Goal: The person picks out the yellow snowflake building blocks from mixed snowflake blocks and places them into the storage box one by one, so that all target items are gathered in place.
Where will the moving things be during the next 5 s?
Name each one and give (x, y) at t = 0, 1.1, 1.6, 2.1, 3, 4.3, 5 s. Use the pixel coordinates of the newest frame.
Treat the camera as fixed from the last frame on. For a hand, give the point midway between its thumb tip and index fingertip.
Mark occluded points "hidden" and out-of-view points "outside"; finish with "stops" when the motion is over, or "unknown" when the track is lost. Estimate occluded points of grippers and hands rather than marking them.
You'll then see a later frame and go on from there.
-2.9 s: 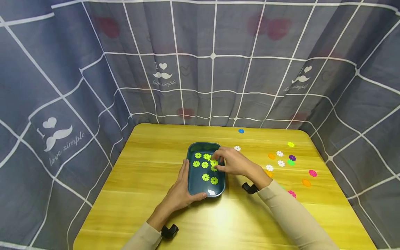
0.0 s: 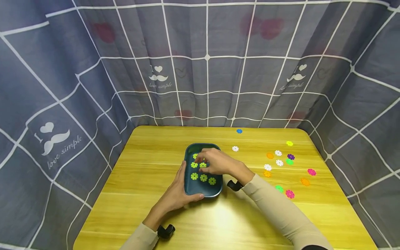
right hand: (195, 169) (215, 158) (229, 151) (244, 145) (269, 141) (286, 147) (286, 148)

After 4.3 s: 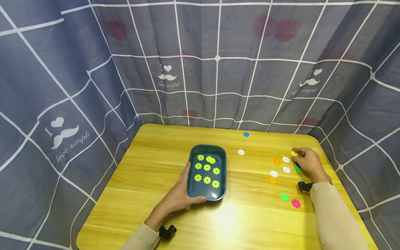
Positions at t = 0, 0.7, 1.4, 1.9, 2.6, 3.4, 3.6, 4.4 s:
yellow snowflake block: (294, 153) (293, 154) (293, 154) (292, 154) (292, 154) (290, 154) (289, 154) (282, 154)
right hand: (295, 153) (294, 155) (293, 154) (293, 154) (292, 154) (290, 155) (288, 154) (280, 153)

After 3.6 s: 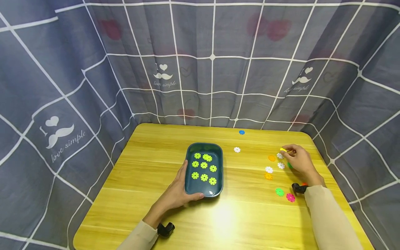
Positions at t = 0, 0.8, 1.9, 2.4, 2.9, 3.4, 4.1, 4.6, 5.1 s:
yellow snowflake block: (283, 149) (277, 149) (261, 155) (252, 159) (243, 162) (236, 165) (226, 169) (221, 173) (215, 176)
right hand: (282, 150) (275, 150) (259, 156) (249, 160) (240, 163) (234, 166) (224, 171) (217, 175) (211, 180)

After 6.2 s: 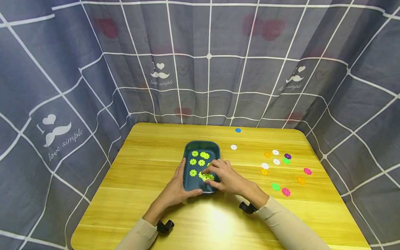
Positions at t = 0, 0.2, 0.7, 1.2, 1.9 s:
yellow snowflake block: (205, 177) (204, 185) stops
right hand: (202, 180) (202, 181) (202, 181) (204, 181) (213, 176)

